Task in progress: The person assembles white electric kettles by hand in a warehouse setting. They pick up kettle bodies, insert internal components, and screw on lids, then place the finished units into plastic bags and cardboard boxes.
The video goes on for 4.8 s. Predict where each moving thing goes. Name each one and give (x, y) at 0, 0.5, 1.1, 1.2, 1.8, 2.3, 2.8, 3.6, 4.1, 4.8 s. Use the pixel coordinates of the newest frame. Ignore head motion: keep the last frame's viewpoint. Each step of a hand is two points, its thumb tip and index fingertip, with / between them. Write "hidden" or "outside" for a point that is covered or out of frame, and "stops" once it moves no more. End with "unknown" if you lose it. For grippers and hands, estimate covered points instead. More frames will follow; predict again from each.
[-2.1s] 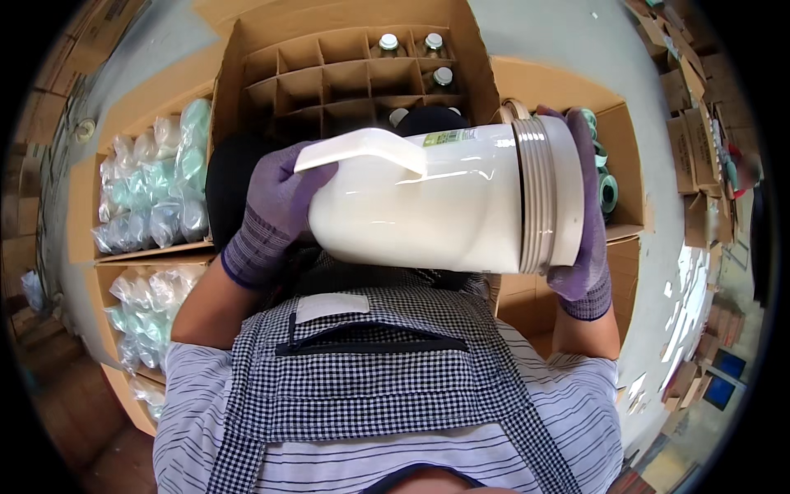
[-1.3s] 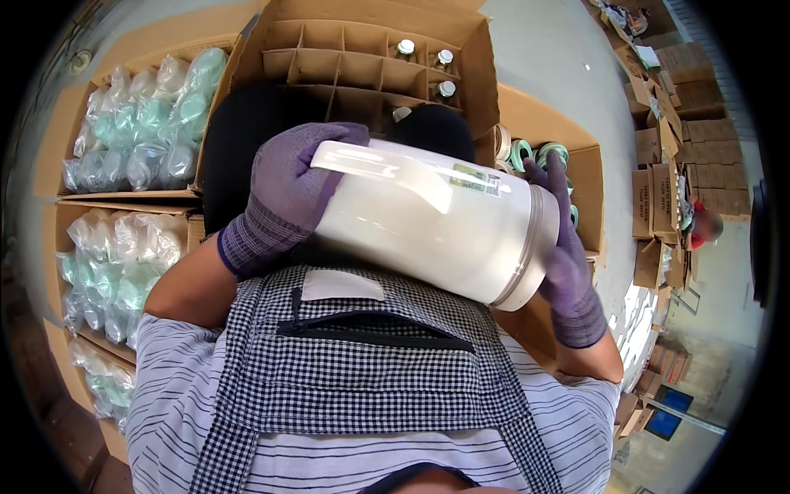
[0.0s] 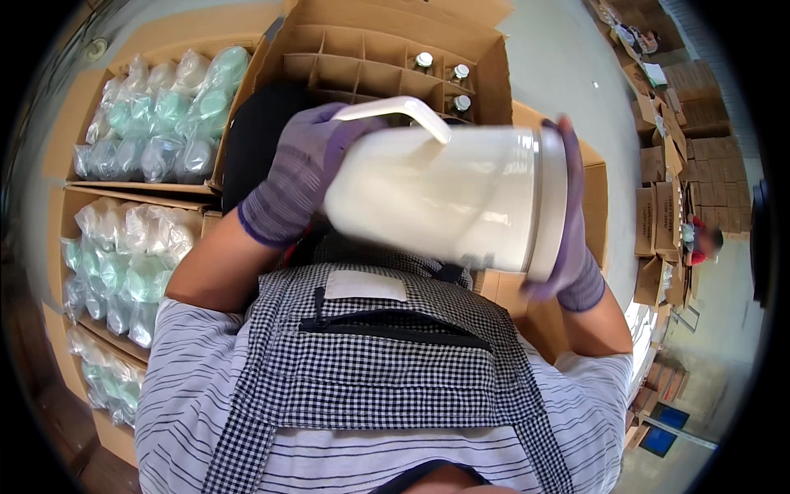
white kettle with handle: (430, 194) (452, 165) (432, 175) (422, 183) (443, 172) (423, 216) (398, 219) (397, 202) (425, 151) (403, 194)
beige threaded base ring: (548, 204) (553, 179) (531, 186) (538, 192) (559, 175) (512, 223) (483, 232) (483, 221) (508, 205) (492, 215)
left hand: (385, 154)/(389, 131) (395, 131)/(397, 109) (381, 132)/(385, 109) (382, 140)/(387, 110) (391, 125)/(392, 110) (397, 164)/(406, 154) (384, 161)/(396, 150) (367, 161)/(378, 146) (411, 132)/(407, 121) (360, 146)/(372, 145)
right hand: (507, 271)/(553, 124) (523, 182)/(521, 143) (550, 161)/(511, 134) (507, 252)/(568, 121) (532, 244)/(534, 114) (480, 282)/(528, 150) (497, 259)/(509, 209) (494, 240)/(504, 205) (465, 216)/(472, 193) (496, 233)/(512, 205)

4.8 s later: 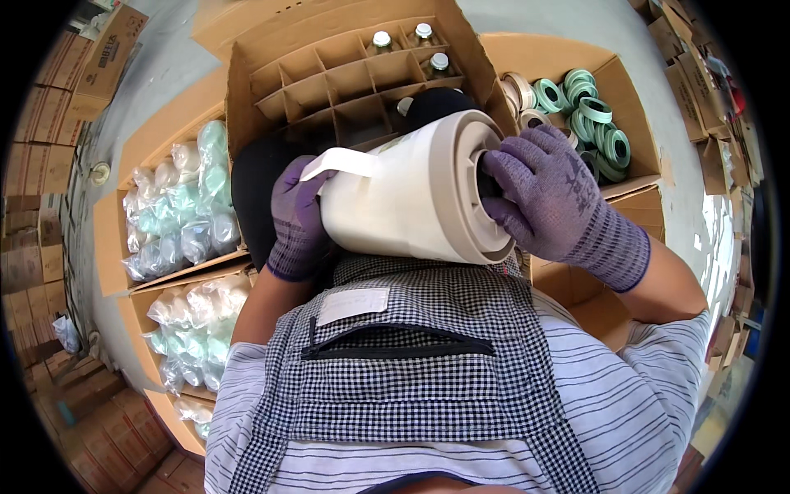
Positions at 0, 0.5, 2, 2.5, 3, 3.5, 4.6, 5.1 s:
white kettle with handle: (389, 198) (389, 156) (299, 143) (316, 147) (316, 147) (339, 152) (146, 304) (161, 314)
beige threaded base ring: (475, 186) (503, 171) hidden hidden hidden hidden hidden hidden
clear plastic bag: (186, 158) (186, 158) (156, 72) (217, 49) (289, 29) (335, 123) (152, 305) (161, 313)
left hand: (327, 174)/(341, 165) (368, 212)/(350, 187) (149, 75)/(157, 62) (243, 90)/(202, 60) (253, 83)/(263, 67) (312, 237)/(316, 229) (144, 325)/(141, 312) (178, 323)/(182, 329)
right hand: (490, 203)/(493, 166) (454, 208)/(440, 181) (241, 101)/(220, 56) (239, 57)/(257, 56) (354, 20)/(343, 15) (424, 227)/(409, 224) (137, 213)/(99, 231) (292, 163)/(268, 137)

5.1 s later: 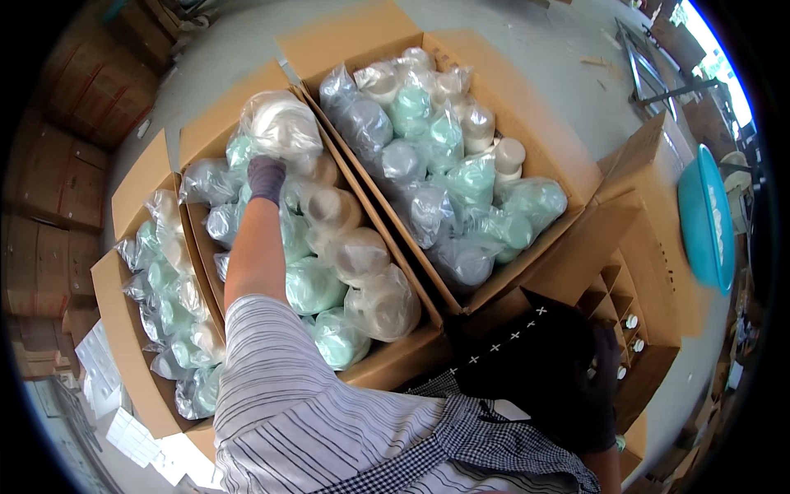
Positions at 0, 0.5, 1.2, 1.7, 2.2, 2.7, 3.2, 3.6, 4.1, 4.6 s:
white kettle with handle: (281, 131) (260, 127) (290, 124) stops
clear plastic bag: (281, 128) (261, 124) (291, 122) stops
white kettle with handle: (505, 173) (505, 173) (505, 173) (505, 173) (508, 178) (538, 188) (531, 332) (552, 331) (481, 344) (545, 338)
beige cup lid: (509, 154) (509, 154) (509, 154) (509, 154) (509, 168) (480, 165) (453, 234) hidden hidden hidden
silver glass liner: hidden hidden (632, 321) (632, 321) (632, 321) (632, 321) (632, 321) (632, 321) (629, 316) (640, 375)
left hand: (277, 160)/(269, 164) (262, 148)/(269, 152) (454, 293)/(424, 279) (429, 308)/(407, 299) (529, 167)/(515, 143) (493, 187)/(462, 122) (445, 225)/(441, 211) (550, 289)/(547, 276) (545, 306)/(540, 288) (590, 337)/(590, 319)
right hand: (578, 363)/(597, 329) (583, 376)/(600, 344) (561, 372)/(570, 355) (548, 398)/(558, 377) (543, 392)/(552, 371) (620, 324)/(626, 300) (553, 422)/(559, 406) (658, 382)/(656, 360) (628, 313)/(638, 308) (613, 440)/(617, 425)

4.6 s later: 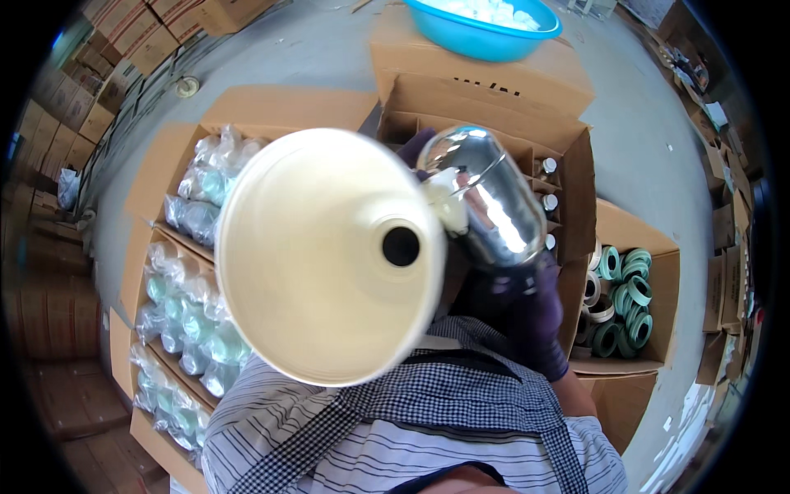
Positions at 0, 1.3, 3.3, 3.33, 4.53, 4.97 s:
white kettle with handle: (331, 256) (446, 327) hidden hidden (541, 316) (494, 292)
beige cup lid: hidden (323, 249) (315, 232) (317, 229) (475, 303) hidden
silver glass liner: (484, 198) (536, 335) hidden hidden hidden hidden
left hand: (346, 225)/(353, 210) (358, 309)/(362, 265) (322, 228)/(297, 213) (322, 229)/(296, 216) (446, 347)/(480, 276) (459, 287)/(467, 230)
right hand: (529, 278)/(528, 260) (503, 375)/(524, 300) unknown

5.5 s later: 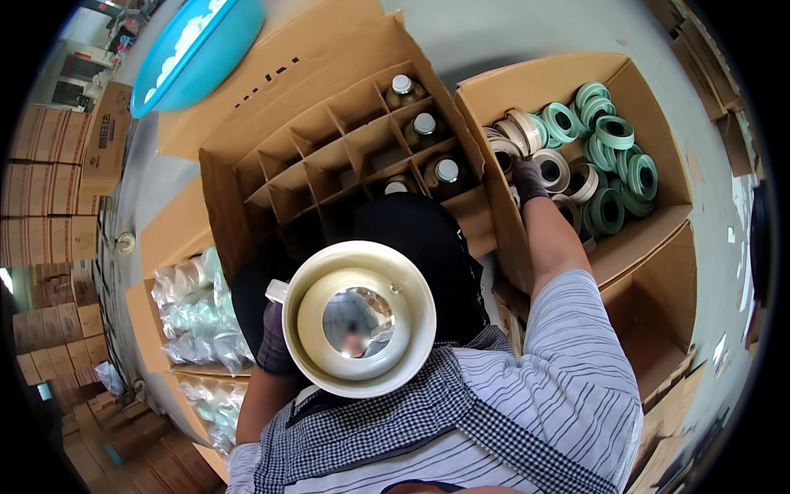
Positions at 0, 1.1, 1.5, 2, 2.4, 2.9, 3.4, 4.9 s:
white kettle with handle: (358, 319) (360, 404) (336, 362) (340, 411) (339, 378) (338, 412) (341, 398) (369, 356)
beige cup lid: hidden (300, 384) (295, 392) (288, 403) (281, 401) (288, 407) (291, 398) hidden
beige threaded base ring: (544, 172) (420, 441) (448, 326) (420, 441) (433, 383) (418, 452) (423, 433) (483, 342)
left hand: (302, 288)/(320, 273) (325, 348)/(324, 319) (262, 349)/(263, 323) (288, 359)/(284, 335) (286, 357)/(277, 332) (292, 366)/(287, 336) (295, 349)/(284, 325) (296, 325)/(294, 302)
right hand: (508, 158)/(512, 156) (441, 457)/(374, 407) (466, 387)/(460, 320) (442, 446)/(358, 392) (427, 469)/(395, 325) (449, 466)/(338, 410) (434, 461)/(371, 357) (460, 407)/(473, 278)

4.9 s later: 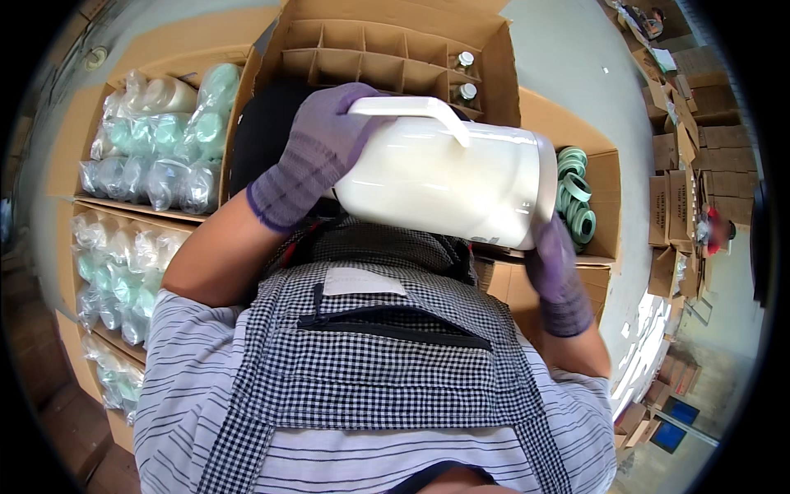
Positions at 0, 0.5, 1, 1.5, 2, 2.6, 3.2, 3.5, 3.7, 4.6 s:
white kettle with handle: (438, 179) (427, 215) (389, 226) (386, 201) (401, 180) (380, 148) (379, 144) (365, 141) (354, 133) (370, 132)
beige cup lid: hidden hidden hidden hidden hidden (358, 34) (340, 29) (341, 32) (340, 26) (382, 39)
beige threaded base ring: (542, 193) (520, 224) (470, 229) (483, 217) (492, 209) hidden hidden hidden hidden hidden
clear plastic bag: (162, 95) (162, 95) (162, 95) (162, 95) (162, 95) (162, 95) (165, 74) outside outside outside
left hand: (389, 119)/(389, 106) (384, 154)/(383, 142) (357, 159)/(367, 160) (373, 156)/(384, 144) (372, 107)/(377, 103) (306, 79)/(311, 62) (159, 71)/(158, 76) outside unknown
right hand: (532, 226)/(528, 165) (481, 294)/(513, 188) (442, 282)/(483, 173) (495, 246)/(506, 201) (482, 220)/(479, 199) (351, 24)/(337, 39) (331, 21)/(316, 33) (315, 30)/(303, 18) (298, 13)/outside (404, 11)/(411, 8)

